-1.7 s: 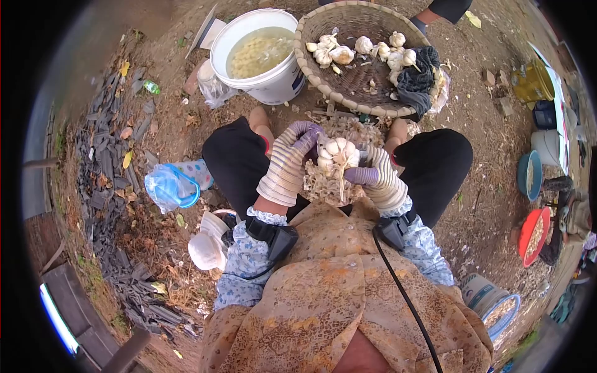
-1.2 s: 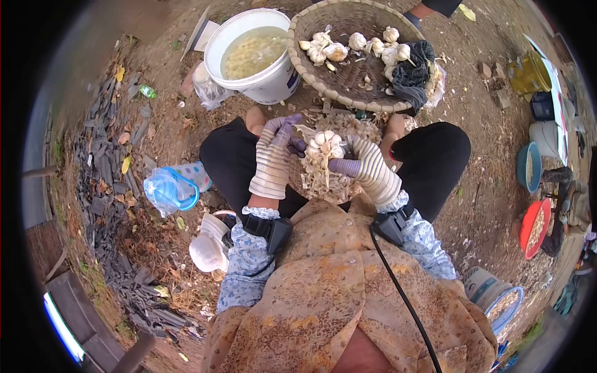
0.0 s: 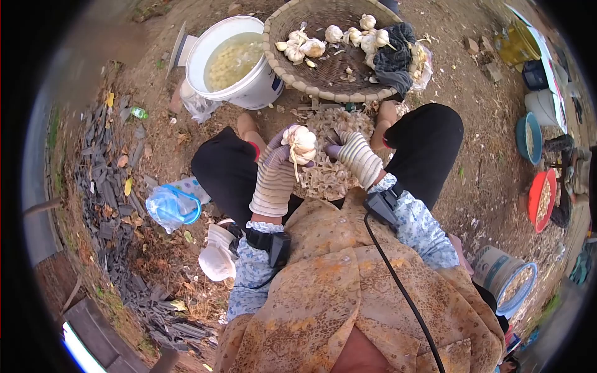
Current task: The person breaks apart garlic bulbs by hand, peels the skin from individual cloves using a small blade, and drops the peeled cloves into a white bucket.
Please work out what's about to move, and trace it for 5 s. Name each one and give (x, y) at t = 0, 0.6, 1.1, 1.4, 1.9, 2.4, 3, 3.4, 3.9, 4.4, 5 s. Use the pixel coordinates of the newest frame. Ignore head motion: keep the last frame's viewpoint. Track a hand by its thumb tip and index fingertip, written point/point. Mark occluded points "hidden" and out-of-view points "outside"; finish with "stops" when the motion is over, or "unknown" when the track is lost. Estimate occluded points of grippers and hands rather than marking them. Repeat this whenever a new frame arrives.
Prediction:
garlic bulb: (300, 144) (314, 150) (331, 136) (329, 138) (328, 129) (317, 144) (319, 152) (318, 158) (319, 155) (296, 157) (285, 168)
small metal blade: (331, 139) (331, 128) hidden hidden hidden (340, 134) (338, 139) (336, 143) (342, 139) (289, 139) (297, 147)
left hand: (289, 147)/(295, 128) (308, 161)/(308, 134) (274, 142)/(272, 129) (314, 153)/(318, 130) (306, 147)/(301, 129) (304, 147)/(306, 132) (305, 142)/(309, 140) (306, 148)/(311, 147) (299, 143)/(311, 144) (286, 140)/(295, 136) (280, 140)/(287, 136)
right hand: (322, 146)/(323, 147) (325, 136)/(321, 146) (342, 123)/(322, 131) (338, 125)/(322, 136) (343, 120)/(330, 123) (324, 141)/(319, 139) (320, 144)/(312, 134) (319, 149)/(311, 139) (328, 146)/(311, 138) (294, 171)/(292, 140) (297, 153)/(299, 143)

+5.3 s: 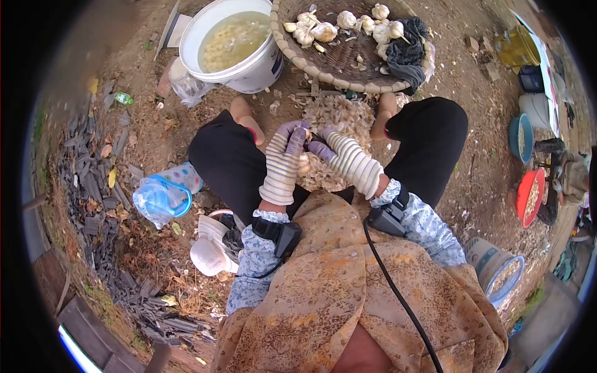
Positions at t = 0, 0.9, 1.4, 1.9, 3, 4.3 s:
garlic bulb: (302, 163) (299, 174) (301, 173) (299, 172) (305, 183) (315, 126)
small metal blade: (315, 138) (320, 154) (322, 154) (324, 158) (325, 153) (337, 133)
garlic clove: (307, 134) (315, 149) (308, 145) (301, 140) (314, 151) hidden
left hand: (301, 130)/(305, 127) (306, 142)/(318, 144) (302, 137)/(314, 134) (307, 144)/(311, 137) (316, 155)/(327, 146) (289, 98)/(296, 107)
right hand: (313, 146)/(314, 138) (329, 155)/(324, 168) (329, 155)/(326, 168) (331, 159)/(329, 168) (331, 158)/(328, 162) (330, 141)/(331, 115)

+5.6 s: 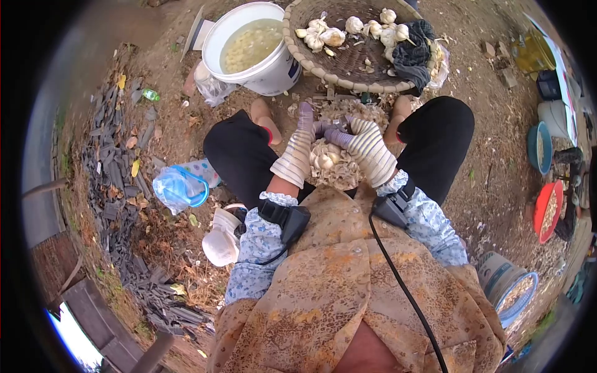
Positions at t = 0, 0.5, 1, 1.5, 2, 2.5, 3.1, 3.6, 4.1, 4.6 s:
garlic bulb: (325, 154) (319, 145) (313, 136) (318, 146) (319, 158) (311, 156) (309, 165) (311, 160) (304, 165) hidden
small metal blade: hidden hidden hidden (343, 119) (352, 112) (330, 128) (330, 134) (329, 140) (323, 145) (324, 142)
garlic clove: hidden hidden hidden (329, 134) (333, 128) (316, 130) (319, 142) (320, 135) (314, 135) (313, 142)
left hand: (305, 106)/(330, 129) (327, 140)/(331, 137) (313, 118)/(317, 124) (318, 128)/(320, 126) (320, 125)/(331, 137) (310, 123)/(319, 124) (319, 132)/(321, 136) (317, 126)/(323, 125) (309, 132)/(321, 135) (315, 149)/(315, 132)
right hand: (327, 135)/(326, 131) (306, 152)/(308, 136) (318, 145)/(322, 133) (330, 128)/(328, 132) (339, 118)/(331, 119) (331, 137)/(331, 128) (328, 148)/(328, 144) (331, 147)/(327, 143) (329, 147)/(326, 154) (322, 150)/(331, 145)

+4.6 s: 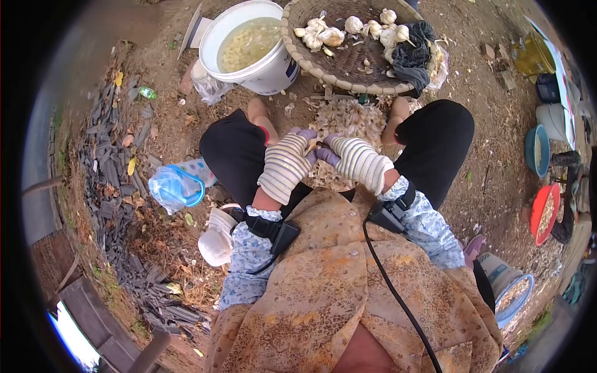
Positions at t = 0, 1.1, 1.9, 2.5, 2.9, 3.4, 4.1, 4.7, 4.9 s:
garlic bulb: hidden (307, 171) (288, 168) (290, 110) (313, 134) (316, 159) (309, 160) (314, 168) (308, 164)
small metal blade: (322, 145) (332, 128) (346, 133) (337, 119) (352, 110) (352, 112) (326, 135) stops
garlic clove: (311, 145) (315, 142) (300, 140) hidden hidden hidden hidden hidden hidden
garlic clove: hidden hidden hidden hidden (338, 118) (332, 126) (318, 134) stops
left hand: (312, 151)/(312, 135) (310, 144)/(318, 139) (289, 138)/(304, 130) (274, 79)/(289, 90) (305, 100)/(316, 111) (321, 125)/(333, 129) (311, 125)/(319, 132) (319, 135)/(325, 129) (312, 134)/(319, 131)
right hand: (319, 153)/(329, 148) (326, 141)/(326, 144) (354, 136)/(351, 135) (327, 130)/(333, 114) (348, 114)/(334, 124) (338, 116)/(332, 106) (328, 145)/(328, 140) (331, 142)/(328, 148) (330, 143)/(327, 152)

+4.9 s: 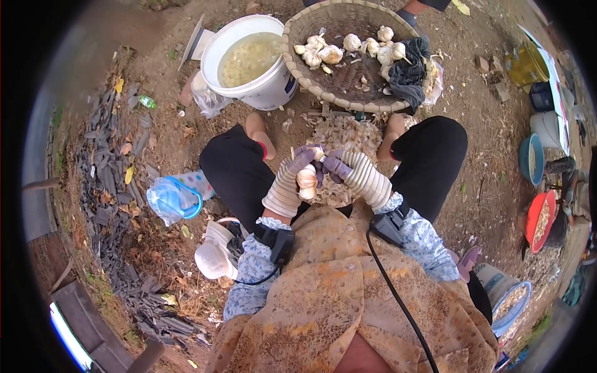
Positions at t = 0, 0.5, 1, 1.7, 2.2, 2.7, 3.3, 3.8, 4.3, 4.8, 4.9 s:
garlic bulb: (307, 181) (300, 185) (296, 195) (297, 187) (309, 183) (303, 181) (284, 163) (303, 140) (306, 150) (316, 169) (312, 168)
small metal blade: (326, 155) hidden hidden (329, 159) (340, 145) (344, 140) (348, 150) (327, 146) (358, 127) (349, 131) (335, 135)
garlic clove: (318, 154) (309, 155) (311, 173) (308, 161) (320, 157) (310, 153) (290, 131) hidden hidden hidden hidden
garlic clove: hidden hidden hidden hidden hidden hidden hidden hidden (340, 143) (330, 146) (322, 143)
left hand: (311, 152)/(318, 149) (313, 160)/(315, 146) (316, 179)/(325, 164) (312, 164)/(315, 159) (318, 161)/(320, 151) (310, 153)/(321, 148) (278, 126)/(293, 120) (285, 111)/(298, 119) (298, 119)/(307, 134) (321, 140)/(333, 146) (320, 139)/(330, 145)
right hand: (328, 161)/(325, 170) (326, 163)/(327, 164) (321, 180)/(318, 174) (337, 160)/(329, 174) (333, 154)/(328, 161) (337, 153)/(333, 156) (342, 162)/(344, 157) (315, 154)/(322, 133) (349, 130)/(338, 140) (339, 138)/(336, 131) (335, 139)/(334, 132)

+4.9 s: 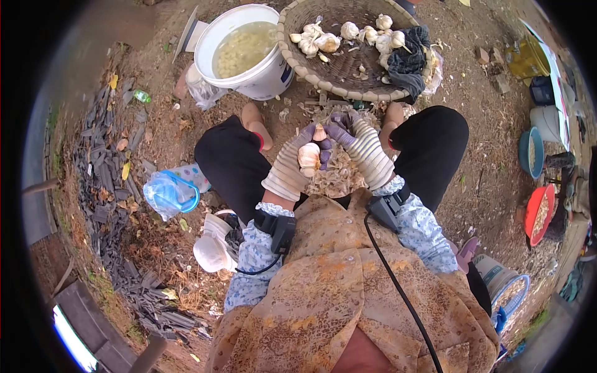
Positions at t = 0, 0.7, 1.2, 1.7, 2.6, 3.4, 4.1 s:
garlic bulb: (309, 159) (310, 161) (308, 177) (309, 179) hidden (307, 175) (300, 176)
small metal blade: (332, 124) (325, 145) hidden hidden hidden (333, 142) (353, 130)
garlic clove: (319, 133) (316, 144) (318, 161) (322, 156) (311, 163) (314, 148) (314, 154)
left hand: (317, 129)/(328, 135) (312, 135)/(314, 134) (315, 147)/(322, 153) (307, 145)/(322, 147) (311, 168)/(322, 149) (318, 154)/(318, 139) (309, 149)/(324, 144)
right hand: (333, 129)/(332, 122) (322, 154)/(323, 146) (326, 165)/(323, 167) (327, 161)/(324, 175) (325, 167)/(330, 160) (328, 151)/(326, 156) (348, 139)/(344, 144)

